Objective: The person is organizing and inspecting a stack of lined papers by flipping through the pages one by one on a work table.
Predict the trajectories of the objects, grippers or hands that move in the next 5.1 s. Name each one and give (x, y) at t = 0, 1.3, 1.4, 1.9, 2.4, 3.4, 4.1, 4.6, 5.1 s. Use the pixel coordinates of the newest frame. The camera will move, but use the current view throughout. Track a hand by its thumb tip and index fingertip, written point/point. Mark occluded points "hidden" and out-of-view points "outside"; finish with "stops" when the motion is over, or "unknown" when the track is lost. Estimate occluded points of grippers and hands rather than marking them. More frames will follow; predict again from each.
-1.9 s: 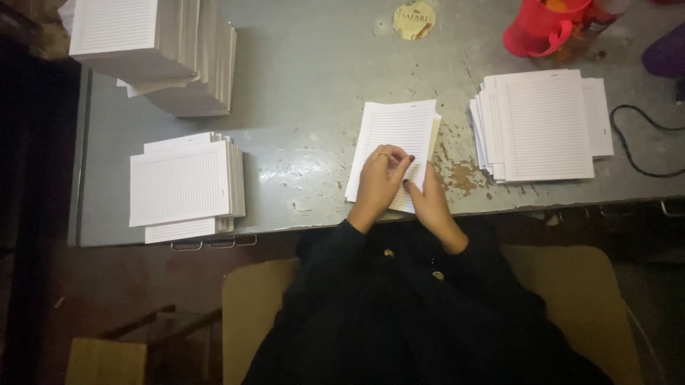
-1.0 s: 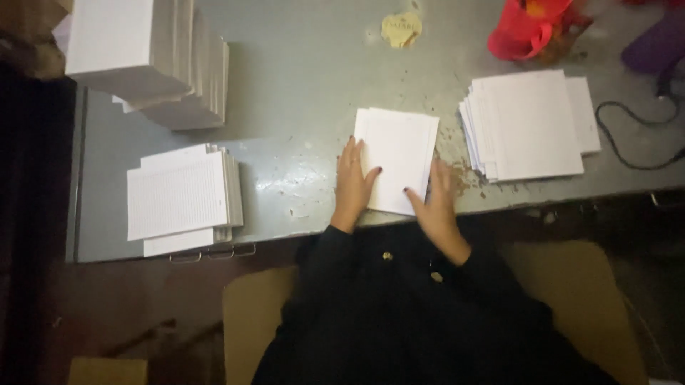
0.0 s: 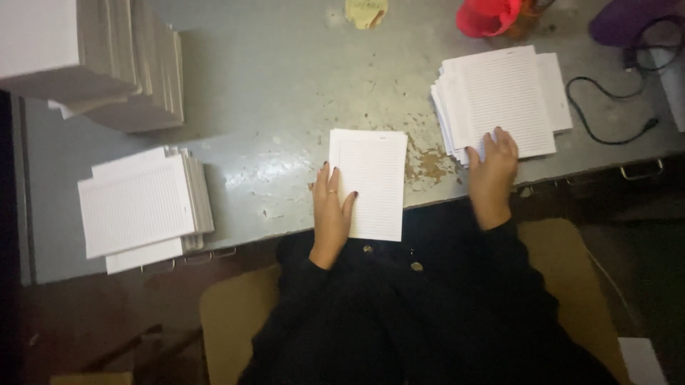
left hand: (354, 193)/(335, 168) (352, 198)/(334, 172) (351, 199)/(334, 173) (351, 199)/(334, 172) (351, 199)/(334, 174) (351, 198)/(337, 172) (464, 154)/(467, 139) (471, 140)/(474, 137) (474, 175)/(462, 152)
right hand: (468, 152)/(483, 137) (466, 151)/(466, 143) (467, 149)/(467, 142) (470, 153)/(464, 142) (457, 174)/(467, 158) (481, 150)/(480, 148) (502, 146)/(500, 144) (484, 152)/(488, 150) (492, 143)/(500, 144)

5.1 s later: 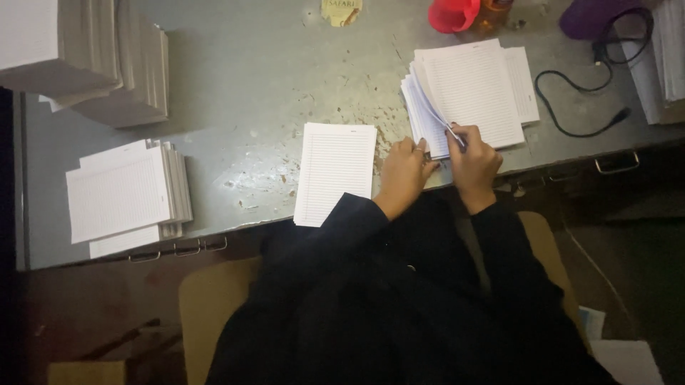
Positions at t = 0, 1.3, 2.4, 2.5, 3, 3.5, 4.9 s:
stack of lined papers: (336, 173) (336, 173) (336, 173) (336, 173) (336, 173) (336, 173) (316, 147)
left hand: (435, 164)/(424, 142) (431, 161)/(431, 137) (437, 135)/(431, 128) (441, 135)/(423, 132) (435, 159)/(433, 149) (426, 154)/(424, 148) (281, 162)/(272, 143)
right hand: (450, 132)/(455, 132) (460, 139)/(460, 135) (457, 139)/(459, 132) (460, 135)/(459, 130) (457, 139)/(457, 132) (444, 153)/(442, 135) (342, 172)/(353, 150)

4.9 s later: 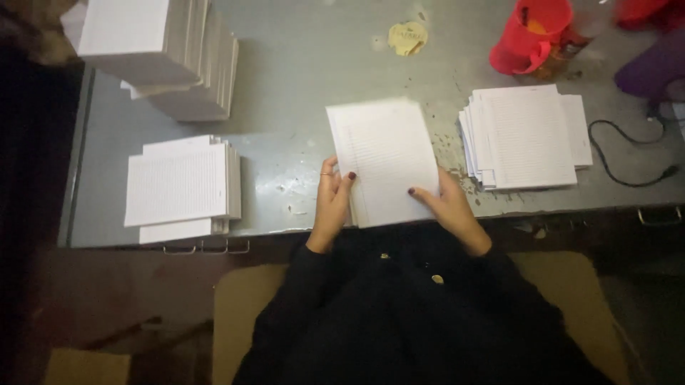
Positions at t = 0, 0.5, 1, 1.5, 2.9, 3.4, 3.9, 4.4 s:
stack of lined papers: (385, 163) (399, 174) (384, 180) (392, 170) (394, 169) (392, 169) (387, 171) (375, 162)
left hand: (352, 172)/(344, 154) (353, 184)/(357, 167) (345, 188)/(336, 166) (353, 193)/(350, 171) (352, 185)/(358, 187) (344, 184)/(357, 182) (354, 161)/(346, 151) (379, 167)/(390, 168)
right hand: (410, 190)/(420, 170) (414, 185)/(416, 179) (424, 190)/(427, 171) (412, 187)/(420, 162) (417, 178)/(417, 166) (420, 183)/(417, 178) (409, 179)/(412, 176) (397, 189)/(393, 158)

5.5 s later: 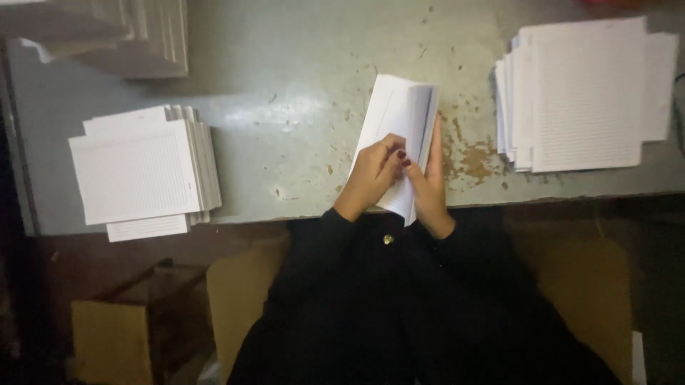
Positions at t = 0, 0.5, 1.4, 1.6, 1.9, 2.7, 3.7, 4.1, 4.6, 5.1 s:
stack of lined papers: (398, 144) (399, 133) stops
left hand: (402, 152)/(409, 149) (410, 148)/(410, 138) (412, 145)/(416, 124) (414, 146)/(414, 123) (412, 145)/(414, 124) (411, 146)/(416, 122) (399, 142)/(414, 121) (414, 146)/(415, 121) (404, 142)/(403, 110) (414, 147)/(414, 123)

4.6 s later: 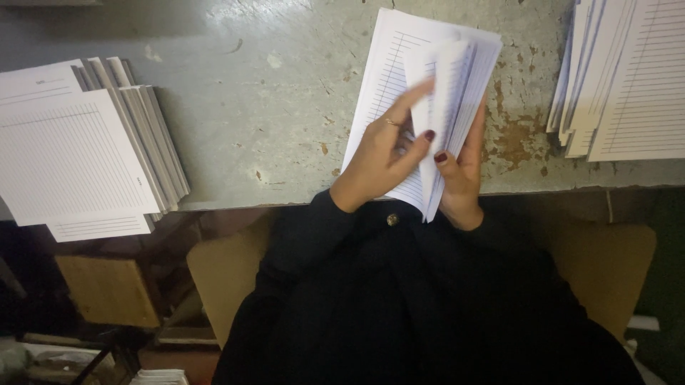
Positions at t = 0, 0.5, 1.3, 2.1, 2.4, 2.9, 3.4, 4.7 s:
left hand: (430, 135)/(433, 85) (443, 142)/(448, 107) (445, 140)/(451, 108) (426, 130)/(429, 103) (432, 136)/(445, 122) (440, 142)/(445, 124) (420, 131)/(429, 84) (444, 142)/(450, 119)

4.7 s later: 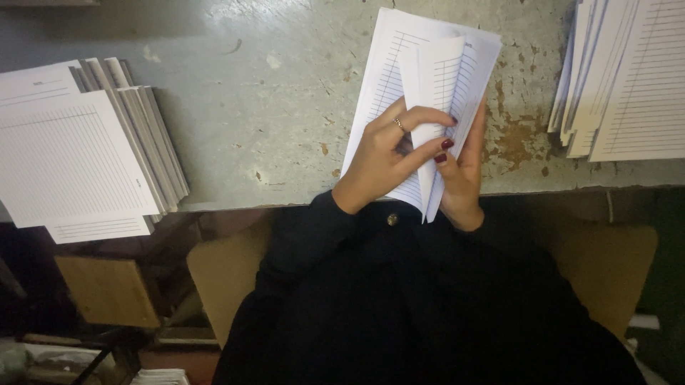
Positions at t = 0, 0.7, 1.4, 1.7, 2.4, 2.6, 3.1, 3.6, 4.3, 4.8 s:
left hand: (445, 144)/(451, 120) (443, 143)/(450, 122) (430, 140)/(444, 105) (445, 143)/(440, 131) (454, 140)/(438, 130) (453, 140)/(441, 128) (449, 138)/(441, 127) (438, 136)/(451, 108) (451, 139)/(451, 108) (450, 139)/(450, 107)

